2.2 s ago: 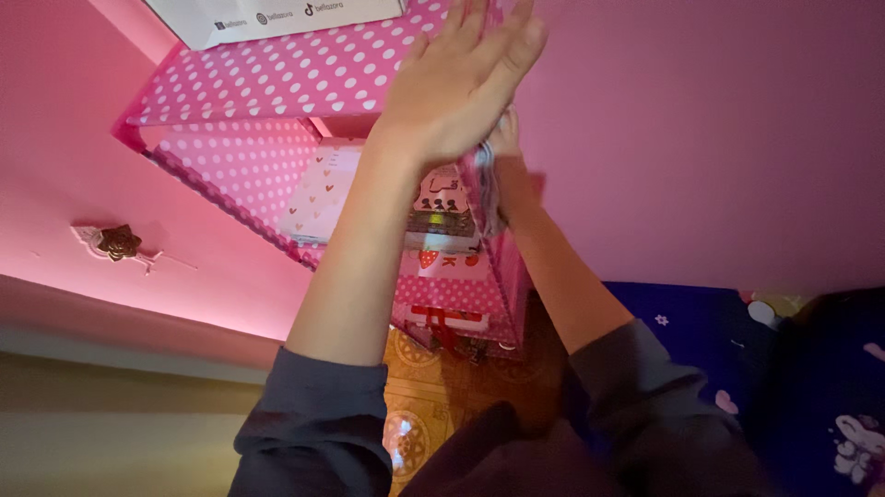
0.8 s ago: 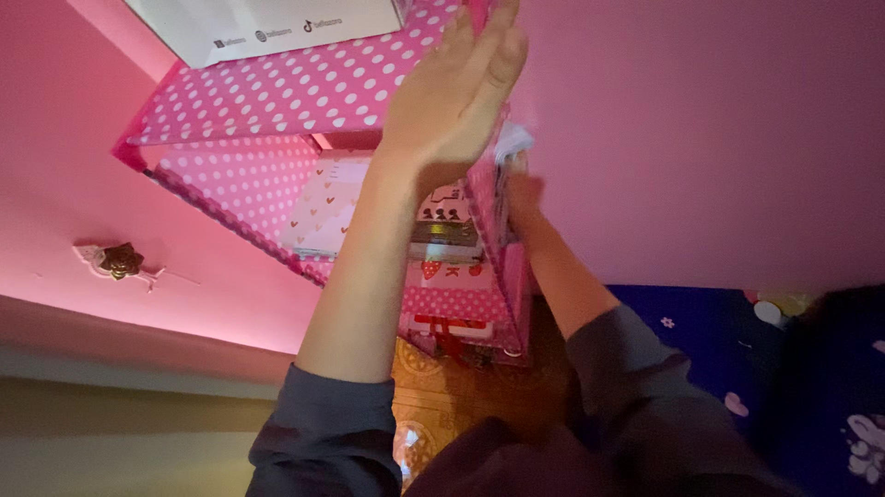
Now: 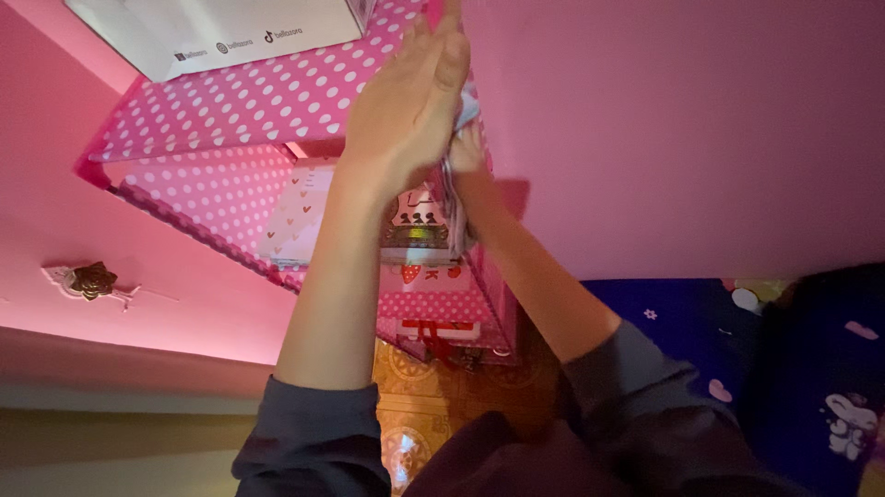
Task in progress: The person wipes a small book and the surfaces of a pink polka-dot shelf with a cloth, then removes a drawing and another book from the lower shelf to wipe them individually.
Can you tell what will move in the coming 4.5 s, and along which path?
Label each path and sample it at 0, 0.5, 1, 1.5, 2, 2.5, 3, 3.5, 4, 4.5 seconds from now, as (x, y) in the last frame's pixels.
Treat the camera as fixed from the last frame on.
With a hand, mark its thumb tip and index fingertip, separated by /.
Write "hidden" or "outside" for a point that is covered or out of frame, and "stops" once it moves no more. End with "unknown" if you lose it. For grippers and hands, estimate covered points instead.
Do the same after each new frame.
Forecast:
light grey cloth: (458, 152) (477, 134) (470, 201) (451, 109) (475, 134) (473, 200) (463, 113) (482, 146) (478, 182) (472, 217)
left hand: (458, 45)/outside (434, 55)/(430, 40) (430, 78)/(427, 25) (433, 76)/(429, 28) (434, 77)/(427, 28) (426, 73)/(423, 27) (437, 75)/(432, 25) (431, 75)/(426, 29) (436, 73)/(428, 24) (400, 73)/(409, 35)
right hand: (446, 117)/(453, 84) (476, 126)/(477, 100) (477, 190)/(475, 181) (446, 85)/(450, 59) (477, 120)/(478, 106) (480, 177)/(480, 183) (442, 74)/(438, 58) (480, 126)/(471, 115) (480, 131)/(457, 171) (489, 182)/(472, 179)

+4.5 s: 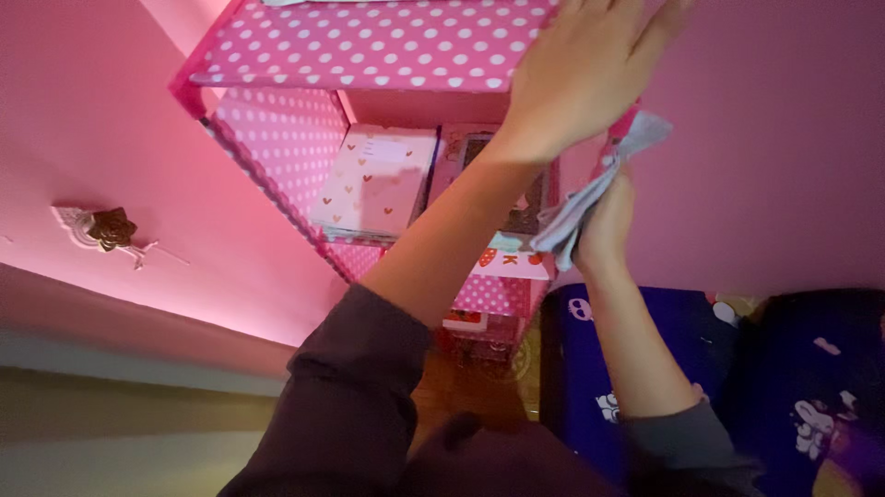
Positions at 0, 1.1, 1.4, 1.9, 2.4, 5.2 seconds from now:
light grey cloth: (592, 193) (517, 249) (420, 43) (285, 50) (260, 49) hidden
left hand: (672, 20)/outside (116, 171)/(177, 128) (161, 82)/(151, 40) (212, 118)/(129, 23) (225, 120)/(126, 26) unknown
right hand: (626, 158)/(595, 156) (532, 235)/(539, 217) (430, 97)/(457, 32) (231, 37)/(255, 15) (208, 40)/(243, 35) (373, 239)/(383, 245)

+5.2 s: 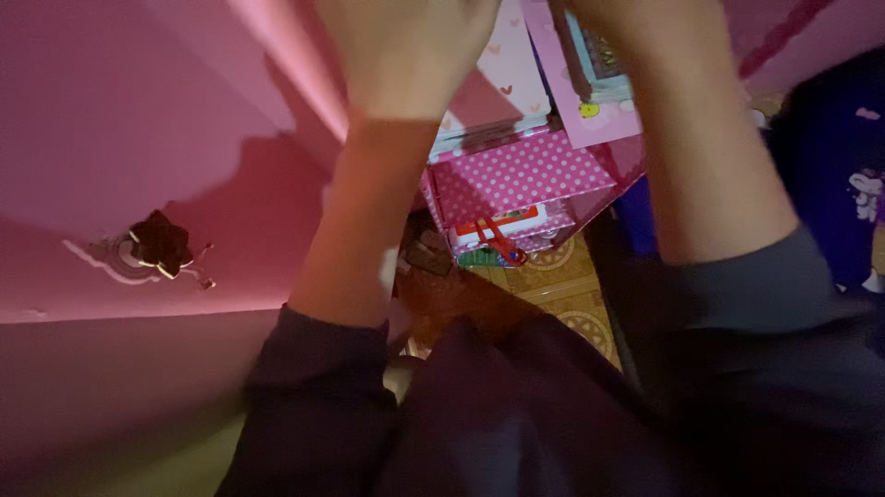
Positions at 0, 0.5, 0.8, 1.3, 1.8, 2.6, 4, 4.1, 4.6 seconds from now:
right hand: (495, 139)/(502, 145) (524, 63)/(532, 69) unknown

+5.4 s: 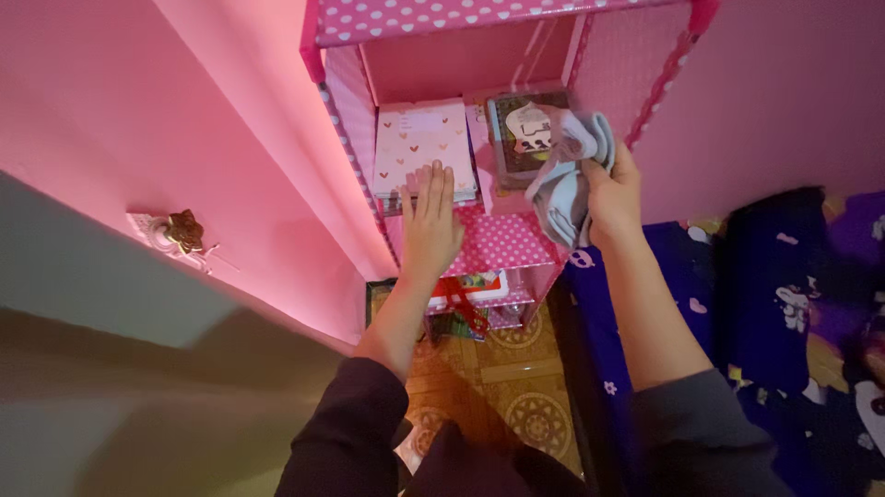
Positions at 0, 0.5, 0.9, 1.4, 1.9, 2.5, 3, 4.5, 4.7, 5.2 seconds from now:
light grey cloth: (570, 179) (569, 248) (564, 271) (512, 250) (464, 265) (522, 243) (454, 245) (447, 236) (453, 246) (522, 240)
left hand: (455, 225)/(446, 171) (460, 273)/(447, 236) (460, 276)/(445, 245) (460, 285)/(439, 266) (455, 286)/(433, 266) (455, 281)/(432, 261) (454, 277)/(427, 256) (453, 287)/(431, 261) stops
right hand: (586, 159)/(589, 138) (579, 239)/(580, 214) (575, 274)/(572, 252) (519, 256)/(519, 235) (446, 264)/(444, 256) (510, 242)/(512, 228) (437, 248)/(436, 236) (431, 241)/(427, 227) (438, 257)/(433, 239) (509, 242)/(512, 225)

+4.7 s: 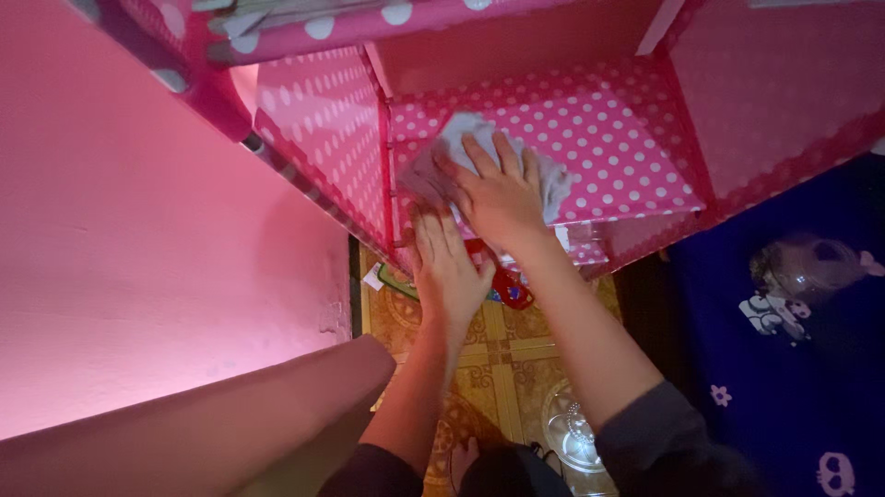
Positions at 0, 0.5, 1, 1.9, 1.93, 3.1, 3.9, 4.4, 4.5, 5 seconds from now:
light grey cloth: (481, 173) (629, 151) (501, 187) (646, 248) (642, 267) (590, 278) (553, 315) (536, 271) (536, 269) (525, 280)
white drawing paper with thin book: hidden hidden hidden hidden hidden hidden (550, 228) (550, 225) (554, 229) (554, 249)
red and white picture box: (491, 248) (491, 248) (491, 248) (491, 248) (491, 248) (509, 239) (508, 213) (484, 238) (483, 240) (479, 253)
left hand: (481, 253)/(439, 207) (485, 254)/(436, 208) (465, 251)/(411, 205) (482, 291)/(453, 263) (482, 288)/(457, 265) (474, 259)/(516, 254) (452, 214)/(498, 206) (454, 215)/(499, 203) (454, 222)/(498, 211) (449, 237)/(498, 232)
right hand: (451, 196)/(439, 160) (600, 158)/(605, 121) (459, 198)/(468, 155) (680, 259)/(671, 261) (673, 268)/(660, 267) (598, 258)/(582, 252) (565, 295)/(558, 284) (539, 257)/(535, 251) (535, 252)/(530, 248) (539, 245)/(526, 240)

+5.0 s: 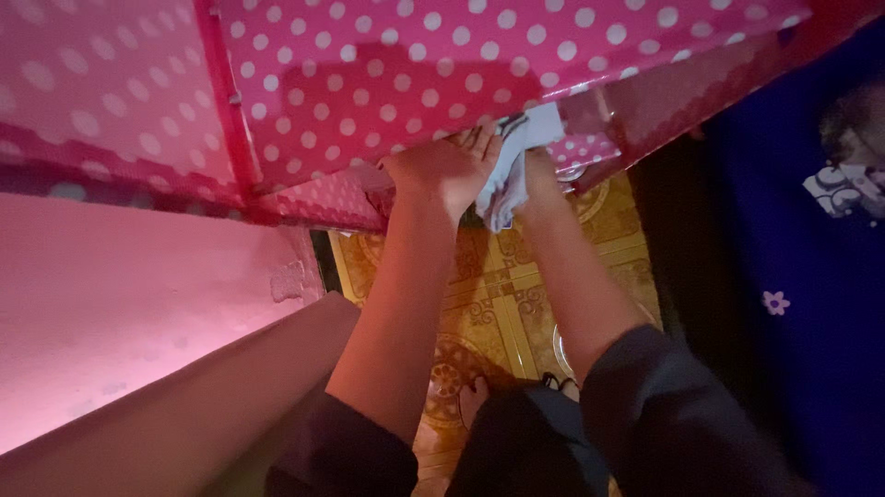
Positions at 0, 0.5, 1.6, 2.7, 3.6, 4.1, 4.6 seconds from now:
light grey cloth: (505, 173) (512, 208) (622, 325) (738, 353) (615, 115) (652, 123) (773, 227)
white drawing paper with thin book: (536, 127) (542, 147) (587, 251) (608, 279) (493, 81) (483, 77) (510, 62)
red and white picture box: (429, 145) (457, 142) (466, 152) (425, 181) hidden hidden hidden
left hand: (387, 126)/(458, 112) (412, 137)/(474, 122) (445, 156)/(479, 154) (440, 224)/(451, 215) (388, 68)/(363, 59) (396, 69)/(349, 65) (534, 174)/(545, 83)
right hand: (519, 125)/(503, 119) (505, 179)/(504, 167) (615, 285)/(612, 260) (703, 284)/(690, 240) (584, 48)/(572, 26) (596, 74)/(579, 49) (729, 180)/(709, 146)

